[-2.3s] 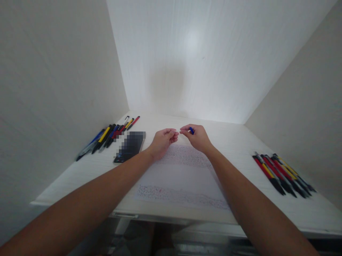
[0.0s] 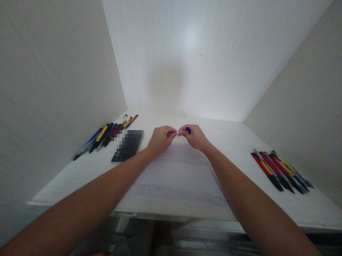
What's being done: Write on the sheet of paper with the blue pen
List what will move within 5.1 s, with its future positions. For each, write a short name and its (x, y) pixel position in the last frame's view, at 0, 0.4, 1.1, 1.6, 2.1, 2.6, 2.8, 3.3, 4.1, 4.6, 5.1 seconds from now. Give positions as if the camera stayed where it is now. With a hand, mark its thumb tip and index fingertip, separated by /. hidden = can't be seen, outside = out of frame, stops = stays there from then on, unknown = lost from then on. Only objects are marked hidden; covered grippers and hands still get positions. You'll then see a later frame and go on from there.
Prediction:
blue pen barrel: (188, 130) (188, 130) (194, 129) (181, 129) (187, 129) (187, 127) (187, 129) (184, 132) (182, 130) (182, 139) (180, 140)
black pen tip with ink refill: hidden hidden (155, 135) (155, 135) (155, 135) (167, 131) (169, 130) (168, 133) (173, 128) stops
left hand: (176, 132)/(177, 135) (176, 131)/(177, 134) (179, 132)/(179, 134) (174, 128)/(175, 127) (163, 135)/(164, 132) (164, 131)/(165, 133) (167, 131)/(167, 133) (171, 134)/(171, 134) (168, 123)/(168, 129) (168, 124)/(168, 117) (169, 123)/(169, 124)
right hand: (181, 132)/(179, 135) (179, 131)/(179, 135) (200, 117)/(194, 125) (181, 124)/(184, 130) (188, 121)/(186, 123) (185, 129)/(184, 130) (184, 130)/(182, 131) (181, 134)/(178, 135) (177, 130)/(175, 131) (175, 131)/(175, 140) (172, 131)/(175, 140)

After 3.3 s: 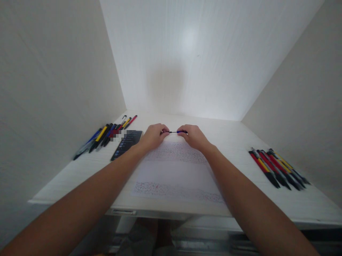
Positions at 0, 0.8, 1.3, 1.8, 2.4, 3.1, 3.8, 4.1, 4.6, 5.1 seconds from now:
blue pen barrel: (182, 132) (179, 129) (180, 138) (178, 139) (172, 132) (176, 140) (179, 126) stops
black pen tip with ink refill: (166, 132) (170, 127) (171, 128) (169, 127) (168, 127) (169, 127) (196, 118) (195, 118) (196, 116) (189, 116)
small black pen clicker: hidden hidden (163, 120) (163, 120) (163, 120) (163, 120) (161, 133) (170, 127) (171, 128) (200, 133)
left hand: (169, 133)/(169, 134) (166, 123)/(166, 128) (166, 123)/(165, 116) (167, 123)/(167, 123) (167, 122)/(168, 123) (169, 121)/(170, 124) (158, 135)/(160, 135) (170, 133)/(172, 130) (172, 130)/(171, 126) (179, 132)/(177, 126)
right hand: (179, 133)/(176, 135) (175, 129)/(173, 130) (172, 130)/(172, 139) (170, 130)/(173, 139) (168, 135)/(170, 136) (170, 133)/(172, 139) (183, 121)/(184, 123) (182, 120)/(183, 123) (184, 119)/(184, 122) (183, 122)/(186, 114)

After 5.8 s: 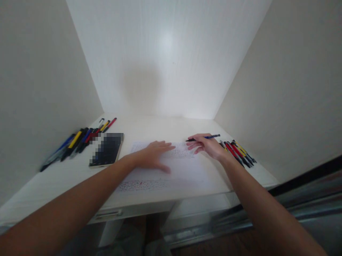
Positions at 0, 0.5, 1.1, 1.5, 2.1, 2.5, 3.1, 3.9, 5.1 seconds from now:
blue pen barrel: (209, 137) (212, 153) (212, 153) (212, 153) (212, 154) (212, 152) (213, 153) (189, 171) (217, 163)
black pen tip with ink refill: (191, 140) (194, 155) (195, 156) (195, 156) (195, 156) (195, 156) (196, 156) (169, 179) hidden
small black pen clicker: (218, 135) (225, 151) (224, 152) (224, 151) (225, 151) (225, 150) (225, 150) (203, 167) hidden
right hand: (192, 136)/(188, 139) (194, 155)/(196, 158) (195, 155)/(197, 159) (195, 155)/(197, 159) (196, 154)/(197, 159) (196, 154)/(197, 159) (196, 155)/(198, 159) (171, 178)/(169, 182) (208, 158)/(213, 168)

